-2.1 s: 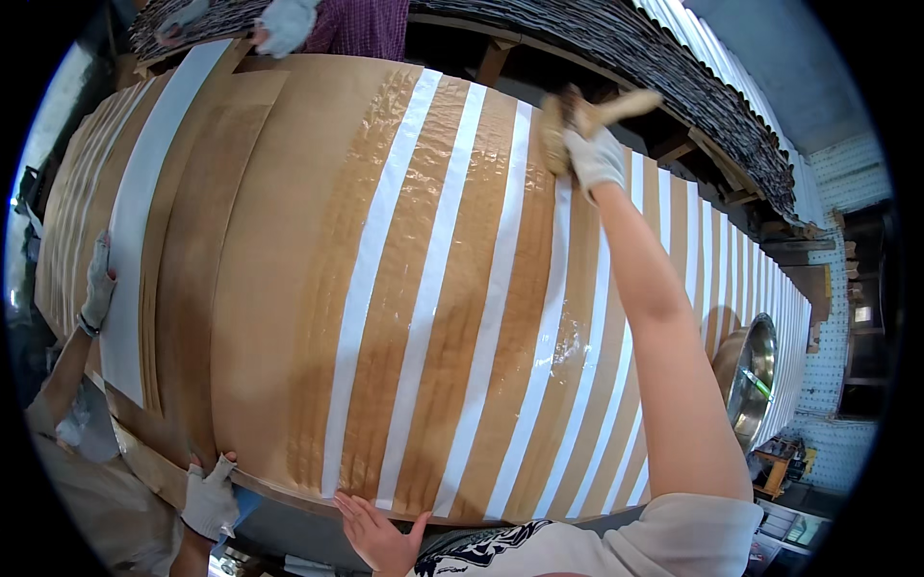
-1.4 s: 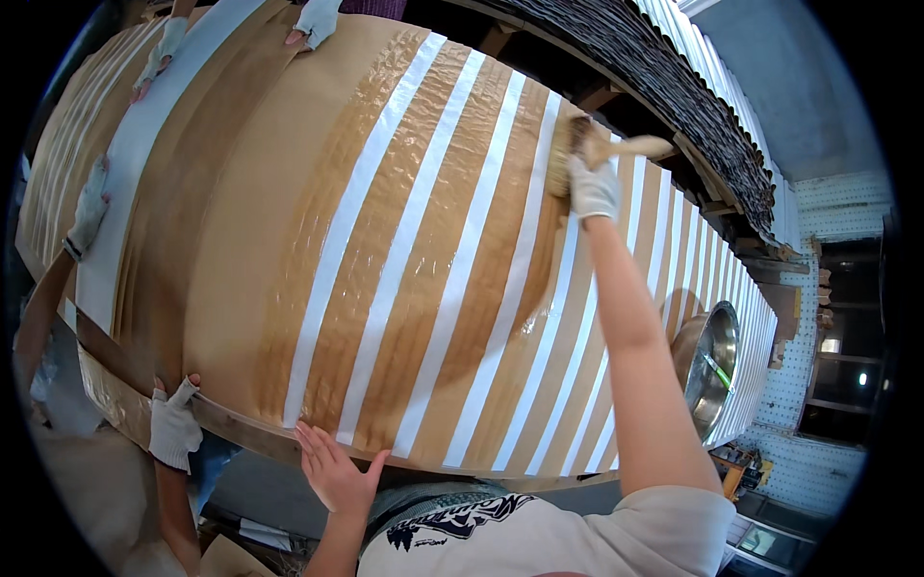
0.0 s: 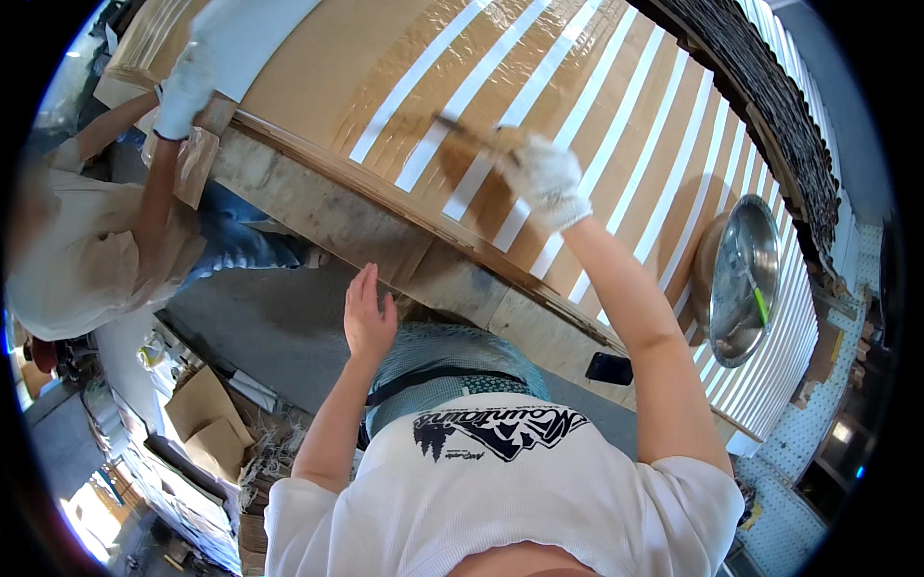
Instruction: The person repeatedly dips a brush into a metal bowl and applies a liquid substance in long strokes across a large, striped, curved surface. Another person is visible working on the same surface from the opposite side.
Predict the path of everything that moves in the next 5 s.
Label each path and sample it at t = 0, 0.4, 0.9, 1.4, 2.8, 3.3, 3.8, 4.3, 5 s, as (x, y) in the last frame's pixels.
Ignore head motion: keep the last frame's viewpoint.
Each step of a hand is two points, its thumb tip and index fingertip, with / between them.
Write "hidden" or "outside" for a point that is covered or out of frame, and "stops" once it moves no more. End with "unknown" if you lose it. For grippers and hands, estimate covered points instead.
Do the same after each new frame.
wide wooden-handled brush: (484, 138) (498, 184) (636, 274) (739, 351) (782, 384) (774, 344) (773, 342) (786, 322) (591, 141)
large metal bowl: (741, 280) (741, 280) (741, 280) (720, 257) (772, 356) (779, 359) stops
left hand: (386, 297)/(373, 266) (417, 290)/(421, 261) (480, 229)/(496, 208) (694, 182)/(680, 169) (764, 303)/(759, 296) (665, 343)/(661, 333) (602, 395)/(587, 408) (539, 327)/(542, 303) (463, 263)/(487, 234)
right hand: (498, 157)/(504, 139) (518, 213)/(520, 193) (644, 281)/(635, 272) (742, 364)/(735, 348) (782, 392)/(776, 388) (775, 348)/(770, 347) (783, 349)/(776, 347) (797, 338)/(788, 336) (610, 153)/(616, 139)

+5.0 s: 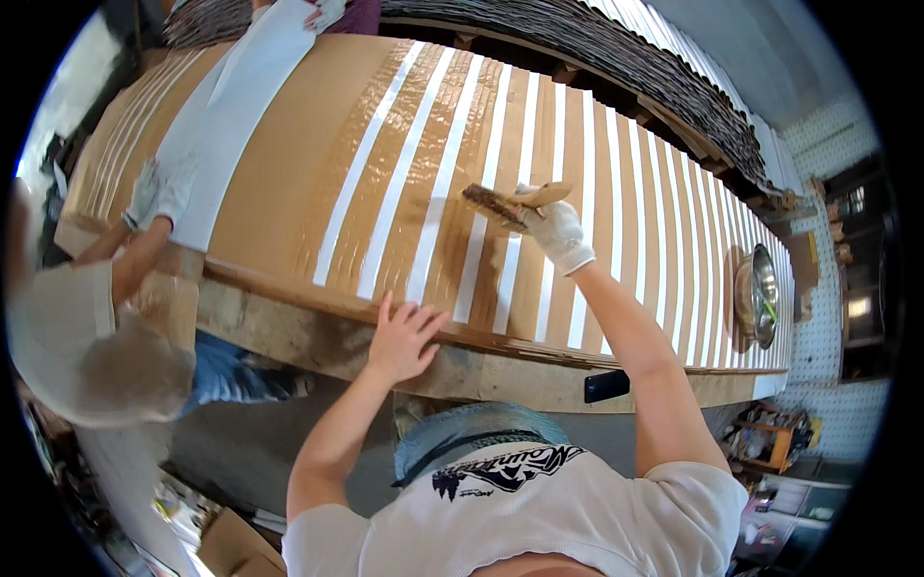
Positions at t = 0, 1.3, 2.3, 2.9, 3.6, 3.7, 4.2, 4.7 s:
wide wooden-handled brush: (502, 206) (463, 254) (501, 300) (513, 295) (540, 84) (537, 100) (534, 333) (537, 323)
left hand: (435, 348)/(446, 316) (420, 374)/(440, 333) (416, 359)/(442, 319) (427, 365)/(460, 329) (434, 376)/(450, 360) (418, 376)/(454, 351) (418, 358)/(460, 329) (422, 357)/(459, 327)
right hand: (521, 210)/(522, 195) (481, 262)/(471, 239) (520, 302)/(513, 285) (533, 303)/(537, 293) (551, 90)/(559, 84) (550, 104)/(550, 98) (555, 322)/(551, 313) (556, 330)/(555, 319)

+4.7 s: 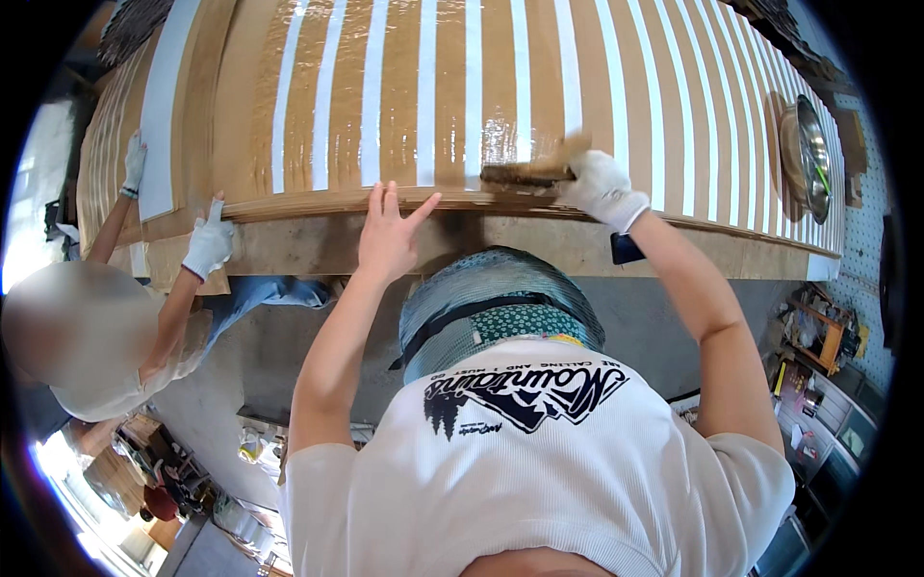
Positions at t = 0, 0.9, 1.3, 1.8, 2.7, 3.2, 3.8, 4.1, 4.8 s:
wide wooden-handled brush: (528, 172) (511, 6) outside outside outside outside outside outside outside
left hand: (403, 233)/(433, 191) (415, 203)/(360, 200) (414, 231)/(357, 223) (422, 230)/(372, 219) (424, 219)/(376, 216) (427, 223)/(371, 209) (422, 212)/(367, 203) (422, 207)/(369, 199) (418, 200)/(369, 191)
right hand: (552, 178)/(550, 165) (534, 16)/(545, 3) outside outside outside outside outside outside outside

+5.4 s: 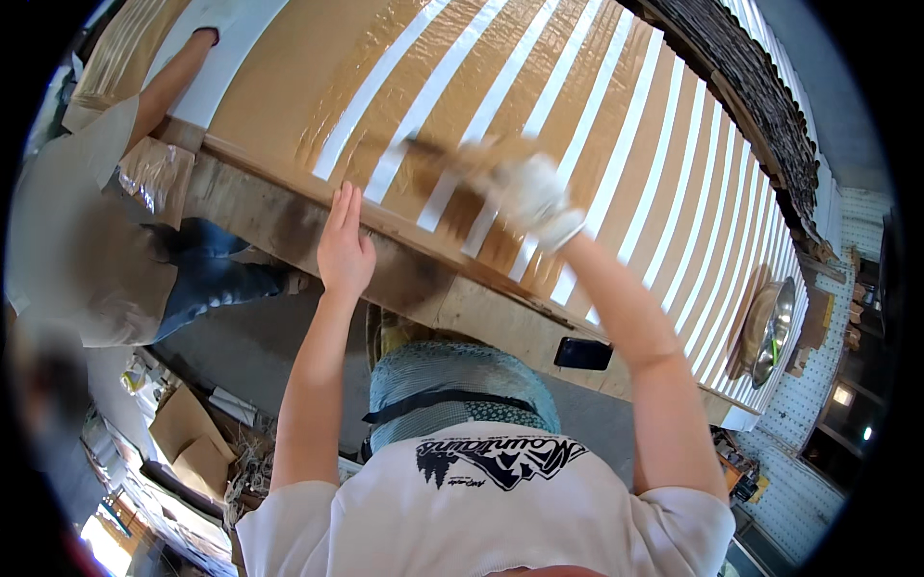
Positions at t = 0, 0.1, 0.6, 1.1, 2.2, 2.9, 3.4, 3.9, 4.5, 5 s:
wide wooden-handled brush: (462, 159) (555, 103) (537, 181) (432, 177) (627, 312) (762, 332) (758, 337) (735, 272) (631, 127) (650, 32)
left hand: (359, 235)/(358, 188) (356, 230)/(357, 183) (355, 232)/(362, 189) (356, 238)/(358, 194) (443, 234)/(440, 239) (601, 349)/(599, 345) (591, 354)/(591, 333) (512, 324)/(538, 294) (475, 326)/(515, 298) (458, 355)/(497, 327)
right hand: (482, 174)/(478, 162) (553, 130)/(563, 132) (550, 207)/(551, 199) (470, 190)/(454, 167) (630, 333)/(633, 310) (769, 332)/(764, 333) (768, 345)/(764, 344) (749, 286)/(743, 273) (641, 145)/(654, 142) (656, 45)/(664, 41)

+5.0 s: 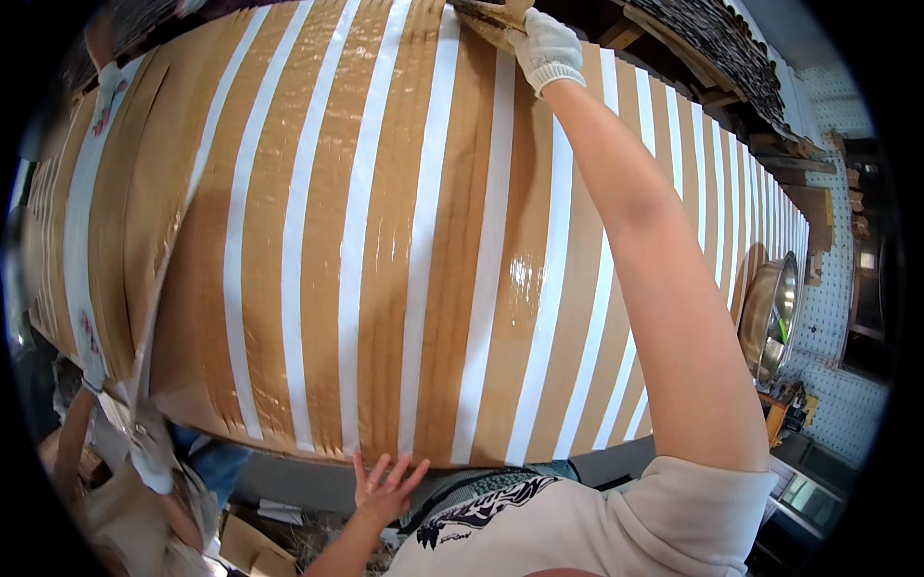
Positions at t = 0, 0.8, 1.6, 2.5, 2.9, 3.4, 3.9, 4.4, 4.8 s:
wide wooden-handled brush: (491, 17) (452, 345) (484, 432) (529, 43) (534, 162) (540, 378) (554, 381) (576, 333) (562, 146)
left hand: (404, 494)/(427, 468) (374, 453)/(358, 433) (375, 429)/(336, 419) (421, 461)/(342, 447) (419, 453)/(341, 440) (418, 434)/(336, 424) (423, 431)/(337, 420) (424, 435)/(340, 422) (426, 448)/(343, 433)
right hand: (506, 32)/(517, 18) (489, 361)/(478, 344) (506, 436)/(506, 414) (551, 58)/(563, 39) (558, 178)/(557, 156) (561, 393)/(554, 377) (576, 398)/(570, 385) (581, 357)/(603, 336) (578, 160)/(601, 143)

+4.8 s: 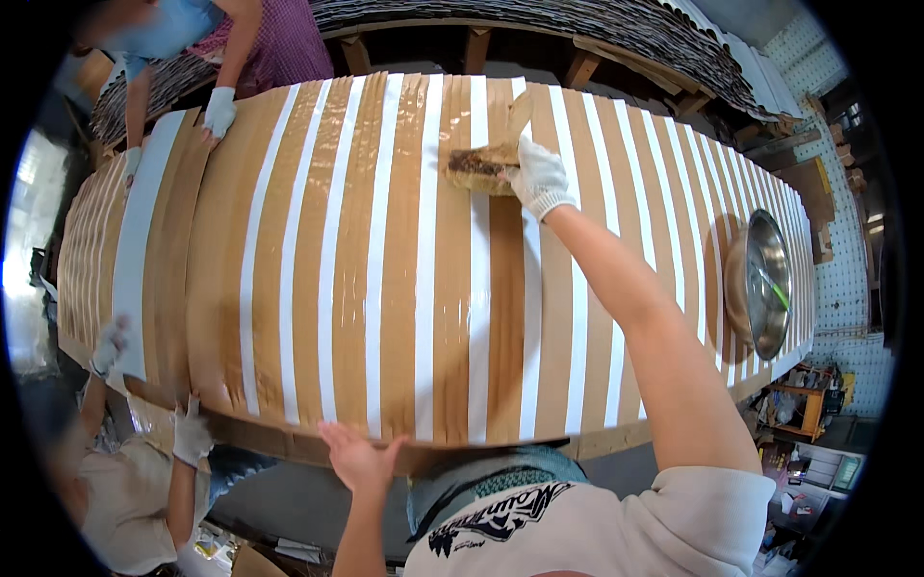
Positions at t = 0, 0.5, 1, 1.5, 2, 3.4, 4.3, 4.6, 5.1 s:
wide wooden-handled brush: (487, 163) (484, 52) (420, 57) (384, 46) (471, 92) (312, 189) (329, 251) (537, 260) (324, 334)
left hand: (405, 442)/(330, 424) (406, 452)/(337, 434) (409, 450)/(350, 437) (417, 452)/(365, 443) (416, 451)/(336, 438) (418, 443)/(338, 429) (413, 431)/(335, 418) (408, 428)/(331, 417) (379, 448)/(338, 414)
right hand: (503, 172)/(519, 153) (490, 63)/(504, 50) (438, 62)/(442, 50) (375, 53)/(391, 49) (474, 75)/(491, 81) (321, 182)/(346, 170) (338, 251)/(362, 230) (535, 260)/(541, 246) (328, 343)/(353, 321)

